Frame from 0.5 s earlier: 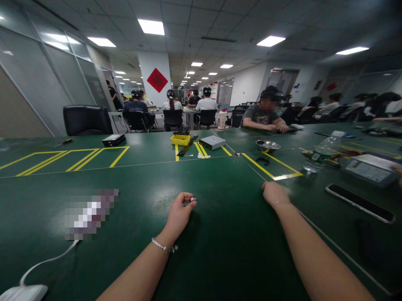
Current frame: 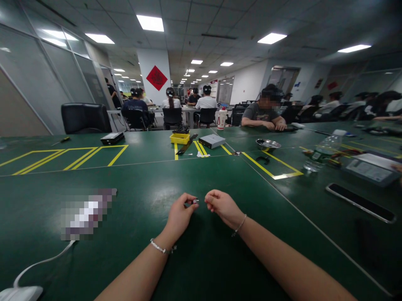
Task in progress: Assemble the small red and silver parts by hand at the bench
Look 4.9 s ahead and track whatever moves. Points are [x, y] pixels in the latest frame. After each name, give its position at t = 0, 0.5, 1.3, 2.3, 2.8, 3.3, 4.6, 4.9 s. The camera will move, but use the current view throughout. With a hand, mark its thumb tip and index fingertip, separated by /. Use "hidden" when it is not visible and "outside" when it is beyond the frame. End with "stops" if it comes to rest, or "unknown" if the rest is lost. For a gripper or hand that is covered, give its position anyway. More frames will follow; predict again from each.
small red plastic cap: [208, 202] [203, 200] [202, 202] [198, 201] [198, 201] [197, 200] [199, 206] [200, 205]
small silver and dark component: [193, 201] [198, 201] [197, 205] [195, 204] [195, 203] [195, 203] [199, 208] [199, 208]
left hand: [197, 205]/[197, 202] [197, 203]/[198, 204] [198, 209]/[197, 206] [197, 207]/[196, 206] [196, 206]/[195, 206] [196, 206]/[194, 206] [203, 218]/[202, 207] [204, 218]/[203, 204]
right hand: [205, 198]/[206, 199] [205, 202]/[204, 198] [204, 206]/[203, 201] [202, 201]/[197, 200] [202, 200]/[196, 201] [201, 204]/[197, 201] [202, 206]/[201, 202] [203, 205]/[201, 201]

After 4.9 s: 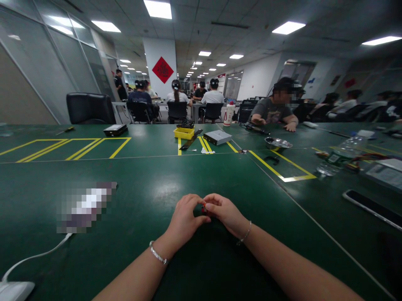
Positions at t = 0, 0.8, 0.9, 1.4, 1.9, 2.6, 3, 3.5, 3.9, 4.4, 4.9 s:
small red plastic cap: [204, 208] [250, 201] [256, 200] [283, 195] [283, 195] [283, 195] [283, 195] [283, 195] [251, 195] [215, 195] [208, 206]
small silver and dark component: [203, 211] [284, 193] [284, 193] [283, 197] [280, 192] [277, 188] [232, 188] [221, 193] [210, 198] [193, 206] [198, 204]
left hand: [206, 220]/[206, 205] [202, 215]/[203, 206] [201, 214]/[203, 206] [200, 212]/[200, 196] [201, 214]/[200, 199] [200, 214]/[201, 200] [205, 212]/[205, 203] [196, 199]/[200, 207] [189, 194]/[195, 198] [199, 207]/[200, 198] [196, 199]/[202, 205]
right hand: [207, 206]/[204, 202] [289, 192]/[286, 189] [286, 187]/[283, 184] [199, 222]/[193, 202] [282, 190]/[275, 181] [279, 187]/[276, 186] [236, 191]/[234, 188] [249, 187]/[248, 177] [283, 194]/[281, 195] [218, 193]/[221, 193] [210, 196]/[209, 200]

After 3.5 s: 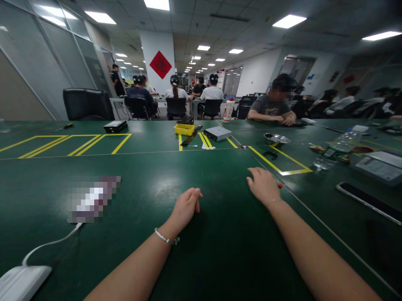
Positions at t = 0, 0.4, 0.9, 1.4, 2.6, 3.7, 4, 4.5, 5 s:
small red plastic cap: [280, 186] [252, 186] [218, 186] [212, 196] [212, 192] [209, 191] [209, 193] [208, 191] [204, 193]
small silver and dark component: [223, 185] [213, 189] [198, 196] [203, 194] [203, 197] [204, 195] [204, 195] [204, 195] [201, 196]
left hand: [199, 191]/[203, 199] [193, 187]/[198, 190] [202, 199]/[202, 191] [200, 191]/[205, 197] [204, 201]/[203, 198] [204, 199]/[203, 198] [202, 194]/[202, 199] [204, 199]/[202, 198] [202, 199]/[199, 200]
right hand: [249, 180]/[248, 171] [280, 187]/[279, 188] [219, 185]/[222, 185] [212, 188]/[211, 192] [210, 193]/[210, 191] [210, 191]/[209, 190] [209, 192]/[208, 190] [208, 193]/[207, 190] [206, 195]/[202, 194]

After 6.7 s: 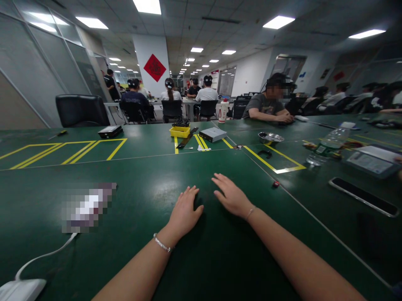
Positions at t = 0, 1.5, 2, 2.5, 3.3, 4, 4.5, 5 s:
small red plastic cap: [277, 183] [277, 183] [277, 183] [277, 183] [234, 192] [204, 199] stops
small silver and dark component: [275, 185] hidden hidden [218, 184] [196, 196] [202, 199] [198, 201] [197, 198]
left hand: [201, 206]/[200, 191] [203, 210]/[203, 196] [203, 210]/[203, 196] [202, 200]/[203, 193] [201, 198]/[199, 193] [202, 198]/[206, 203] [202, 204]/[200, 201] [203, 202]/[202, 199]
right hand: [218, 192]/[214, 180] [264, 179]/[262, 179] [263, 178]/[262, 179] [221, 190]/[219, 184] [264, 185]/[262, 186] [206, 200]/[205, 199] stops

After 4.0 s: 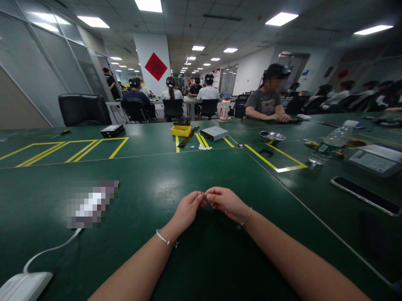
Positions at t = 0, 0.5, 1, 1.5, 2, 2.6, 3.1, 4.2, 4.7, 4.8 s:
small red plastic cap: [205, 196] [206, 195] [206, 195] [206, 196] [204, 196] [201, 195] [201, 196] [275, 181] stops
small silver and dark component: [203, 196] [199, 198] [198, 195] [201, 198] [200, 197] [201, 200] [200, 200] [275, 183] stops
left hand: [203, 196]/[208, 201] [203, 202]/[201, 199] [204, 200]/[203, 197] [205, 202]/[203, 199] [202, 200]/[201, 200] [202, 200]/[199, 200] [202, 201]/[199, 200] [200, 203]/[201, 195] stops
right hand: [207, 197]/[206, 197] [209, 197]/[209, 194] [207, 195]/[208, 196] [206, 194]/[208, 195] [209, 188]/[201, 194] [202, 197]/[199, 194] [202, 197]/[199, 195] [224, 186]/[222, 175] [222, 189]/[219, 181] [241, 178]/[243, 173]

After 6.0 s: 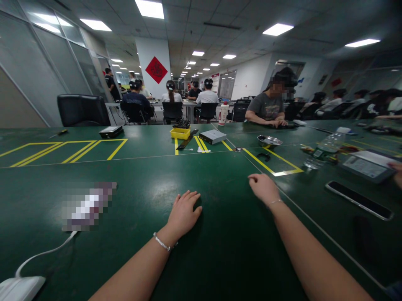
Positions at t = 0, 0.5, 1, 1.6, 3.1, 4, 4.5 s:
small red plastic cap: [272, 185] [272, 185] hidden hidden [208, 195] [206, 200] [205, 201]
left hand: [201, 207]/[202, 195] [205, 204]/[207, 197] [199, 197]/[201, 194] [202, 201]/[202, 196] [201, 203]/[205, 196] [204, 206]/[204, 202] [202, 207]/[204, 205]
right hand: [252, 181]/[248, 181] [206, 203]/[201, 198] [250, 183]/[250, 175] [253, 182]/[251, 184] [210, 195]/[208, 196] [205, 195]/[208, 203] [205, 197]/[210, 204]

